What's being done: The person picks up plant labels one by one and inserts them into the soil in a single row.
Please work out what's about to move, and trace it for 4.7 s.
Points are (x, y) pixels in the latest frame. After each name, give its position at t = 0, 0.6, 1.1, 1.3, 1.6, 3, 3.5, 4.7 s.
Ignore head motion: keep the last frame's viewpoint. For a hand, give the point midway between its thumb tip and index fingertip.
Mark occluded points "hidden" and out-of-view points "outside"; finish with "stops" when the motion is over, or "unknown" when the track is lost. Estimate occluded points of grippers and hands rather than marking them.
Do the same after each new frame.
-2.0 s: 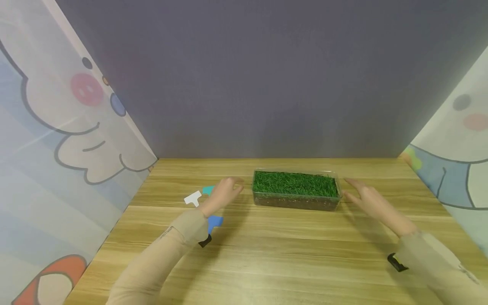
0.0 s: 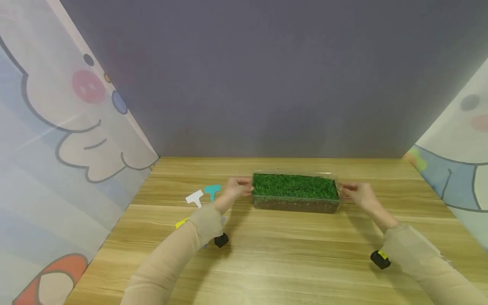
blue T-shaped plant label: (213, 225) (213, 225) (213, 225) (213, 225) (213, 225) (213, 225) (213, 225) (231, 198)
left hand: (252, 186) (251, 186) (252, 185) (252, 186) (251, 187) (230, 201) (224, 208) (220, 217)

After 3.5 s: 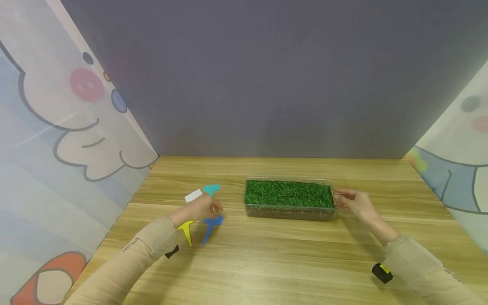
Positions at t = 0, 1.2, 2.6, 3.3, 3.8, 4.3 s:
blue T-shaped plant label: (211, 225) (214, 223) (214, 223) (220, 218) (225, 209) (229, 198)
left hand: (216, 219) (213, 227) (212, 227) (223, 217) (227, 209) (230, 198)

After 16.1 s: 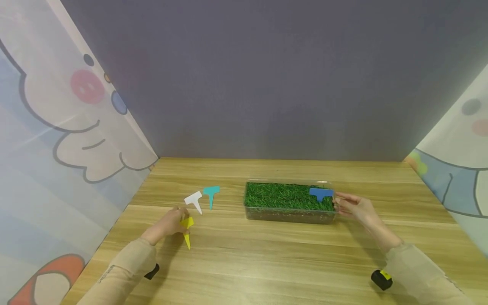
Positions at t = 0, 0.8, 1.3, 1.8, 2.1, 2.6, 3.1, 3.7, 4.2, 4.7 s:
yellow T-shaped plant label: (185, 228) (186, 228) (176, 229) (179, 221) (185, 217) (197, 208) (210, 198) (228, 187) (246, 182) (262, 181)
left hand: (184, 229) (182, 232) (178, 227) (182, 217) (187, 213) (198, 204) (210, 194) (230, 183) (248, 177) (266, 178)

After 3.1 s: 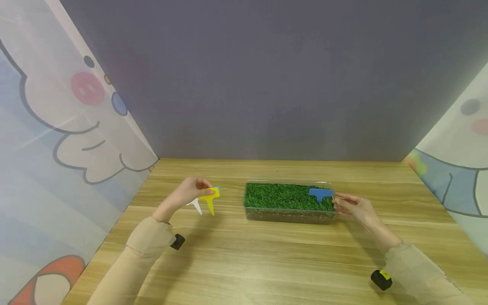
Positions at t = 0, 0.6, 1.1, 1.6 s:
yellow T-shaped plant label: (209, 197) (227, 186) (244, 181) (260, 181)
left hand: (210, 194) (230, 183) (247, 178) (265, 178)

